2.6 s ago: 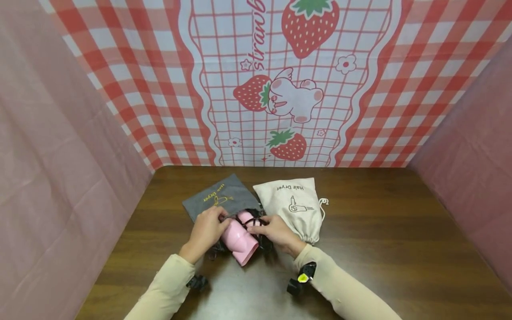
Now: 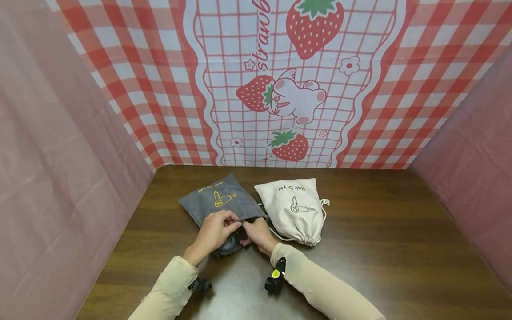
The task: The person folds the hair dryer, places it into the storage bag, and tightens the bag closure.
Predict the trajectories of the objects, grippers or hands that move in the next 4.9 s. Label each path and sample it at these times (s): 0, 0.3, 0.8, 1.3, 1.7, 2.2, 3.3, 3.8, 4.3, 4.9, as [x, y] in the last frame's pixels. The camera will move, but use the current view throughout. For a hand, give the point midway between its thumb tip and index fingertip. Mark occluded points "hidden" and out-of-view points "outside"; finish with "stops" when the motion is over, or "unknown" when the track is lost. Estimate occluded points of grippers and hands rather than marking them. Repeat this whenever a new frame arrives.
left hand: [245, 223] [243, 222] [243, 224] [242, 227] [241, 229] [241, 229] [234, 230] [224, 234] [216, 240] [212, 243]
right hand: [246, 221] [244, 230] [253, 230] [261, 225] [262, 220] [251, 222] [256, 219] [264, 214] [263, 211] [260, 215]

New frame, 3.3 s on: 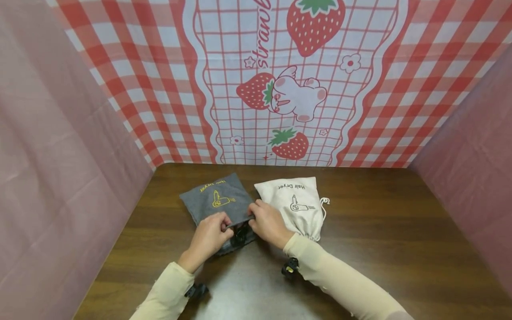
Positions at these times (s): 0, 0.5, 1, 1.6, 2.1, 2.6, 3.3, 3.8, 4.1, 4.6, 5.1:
pink hair dryer with black cord: hidden [228, 232] [228, 232] [226, 234] hidden hidden [222, 230] [222, 215] [223, 213] hidden hidden
left hand: [234, 229] [223, 232] [215, 238] [212, 241] [209, 242] [206, 248] [205, 236] [204, 222] [201, 219] [183, 217] [172, 217]
right hand: [255, 217] [264, 212] [262, 210] [260, 213] [266, 228] [266, 229] [268, 224] [269, 207] [271, 203] [293, 194] [309, 198]

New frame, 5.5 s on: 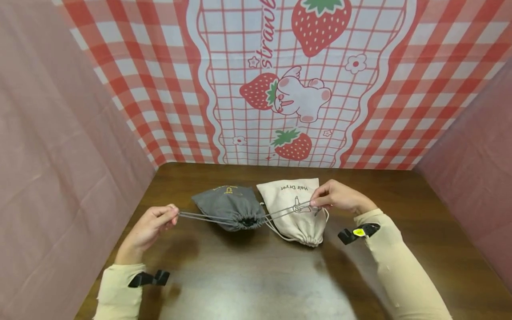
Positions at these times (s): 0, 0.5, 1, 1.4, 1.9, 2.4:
left hand: [182, 216] [190, 207] [205, 197] [201, 199] [196, 208] unknown
right hand: [315, 203] [313, 193] [300, 186] [301, 191] [304, 198] unknown

